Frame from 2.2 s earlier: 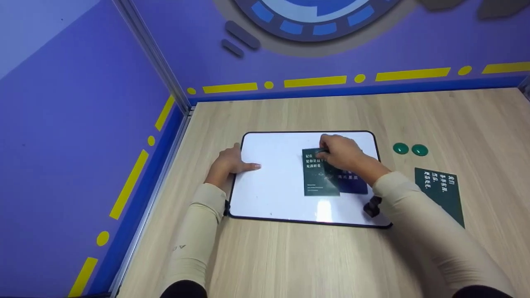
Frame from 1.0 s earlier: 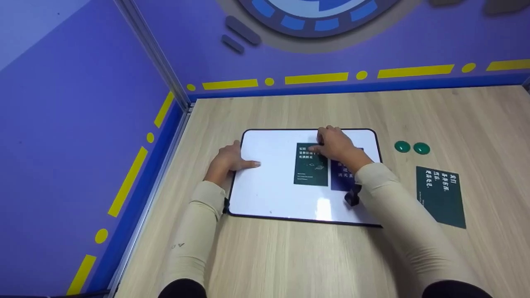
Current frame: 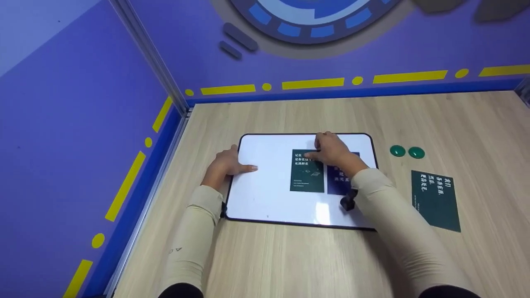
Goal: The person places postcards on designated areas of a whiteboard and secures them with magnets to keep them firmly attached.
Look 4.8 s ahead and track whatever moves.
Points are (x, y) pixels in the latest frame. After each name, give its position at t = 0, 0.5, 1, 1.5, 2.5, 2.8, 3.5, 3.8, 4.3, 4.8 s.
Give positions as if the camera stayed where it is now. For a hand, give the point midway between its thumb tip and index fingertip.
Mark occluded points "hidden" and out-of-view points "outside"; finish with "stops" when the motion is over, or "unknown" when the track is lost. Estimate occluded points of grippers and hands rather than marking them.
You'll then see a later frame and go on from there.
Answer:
right hand: (313, 154) (313, 155) (314, 153) (328, 145) (423, 152) (422, 155) (419, 154) stops

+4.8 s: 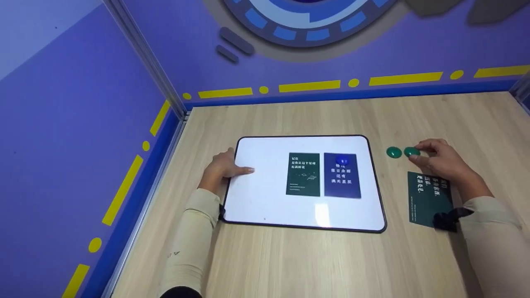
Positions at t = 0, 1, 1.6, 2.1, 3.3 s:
round green magnet: (412, 152) (412, 153) (411, 149) (383, 146) (311, 155)
right hand: (414, 155) (416, 156) (415, 152) (385, 149) (314, 157)

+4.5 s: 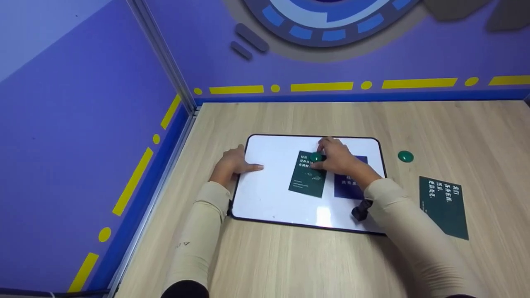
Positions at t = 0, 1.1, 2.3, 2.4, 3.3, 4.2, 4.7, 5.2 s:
right hand: (317, 161) (315, 162) (330, 157) (339, 156) (431, 177) (447, 193) stops

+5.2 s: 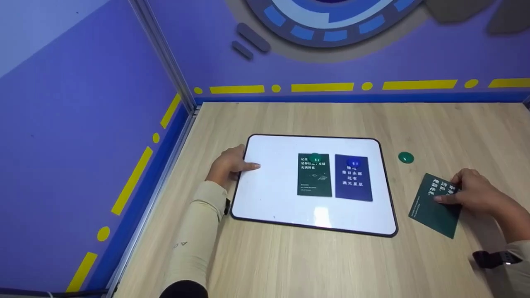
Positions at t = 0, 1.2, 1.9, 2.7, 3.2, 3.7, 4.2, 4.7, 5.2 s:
green postcard with vertical text: (436, 205) (434, 200) (382, 179) (287, 178) (278, 172) stops
right hand: (446, 194) (451, 180) (396, 160) (293, 160) (285, 157) (286, 155) (286, 154) (284, 155) (285, 158)

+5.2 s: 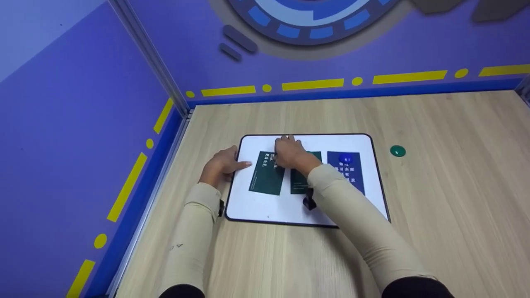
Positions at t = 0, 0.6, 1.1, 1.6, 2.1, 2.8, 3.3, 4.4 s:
right hand: (278, 157) (278, 158) (281, 151) (355, 141) (411, 152) (405, 159) (399, 153) (399, 154)

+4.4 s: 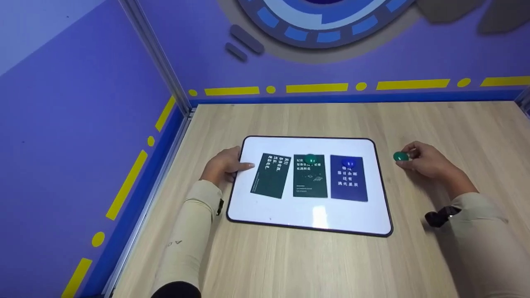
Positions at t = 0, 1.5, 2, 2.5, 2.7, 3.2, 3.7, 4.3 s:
round green magnet: (401, 156) (401, 156) (401, 157) (401, 157) (401, 157) (403, 158) (372, 147) (318, 153)
right hand: (401, 160) (402, 160) (402, 161) (403, 160) (403, 161) (405, 161) (374, 151) (320, 156)

